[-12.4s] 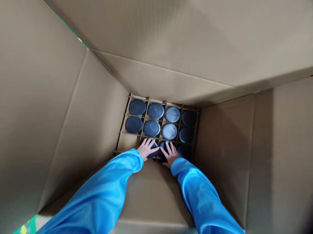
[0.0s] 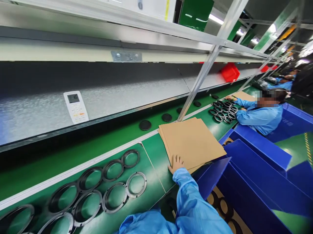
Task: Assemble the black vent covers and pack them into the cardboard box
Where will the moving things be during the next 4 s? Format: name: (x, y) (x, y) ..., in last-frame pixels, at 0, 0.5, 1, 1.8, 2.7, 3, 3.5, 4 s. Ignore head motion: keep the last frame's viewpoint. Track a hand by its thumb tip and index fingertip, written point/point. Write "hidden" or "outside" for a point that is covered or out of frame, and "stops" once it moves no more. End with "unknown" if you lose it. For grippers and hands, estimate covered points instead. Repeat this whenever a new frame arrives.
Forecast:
black round grille disc: (145, 125) (145, 125) (129, 132) outside outside outside outside outside
flat cardboard sheet: (192, 142) (194, 141) (185, 138) (185, 138) (185, 138) (185, 138) hidden hidden
right hand: (171, 166)/(175, 155) (162, 142)/(161, 141) (128, 137)/(130, 138) outside unknown

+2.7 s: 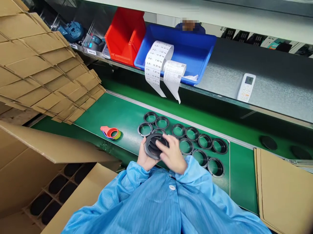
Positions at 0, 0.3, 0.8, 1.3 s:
black round grille disc: (156, 146) (148, 152) (141, 130) (131, 137)
left hand: (147, 138)/(158, 139) (145, 142)/(153, 143) (121, 158)/(126, 156) (119, 163)/(121, 160)
right hand: (161, 153)/(157, 143) (147, 169)/(148, 142) (137, 139)/(141, 124) (127, 138)/(130, 125)

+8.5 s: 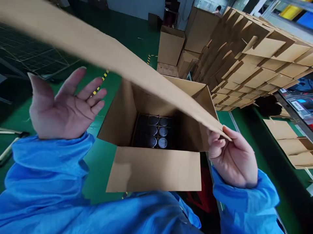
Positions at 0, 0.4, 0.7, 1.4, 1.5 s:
flat cardboard sheet: (122, 60) (157, 66) (153, 78) (166, 114) (165, 112)
right hand: (222, 130)/(218, 121) (207, 111)/(199, 106) (209, 115)/(202, 110) (177, 120)/(176, 118) (175, 119)/(173, 117)

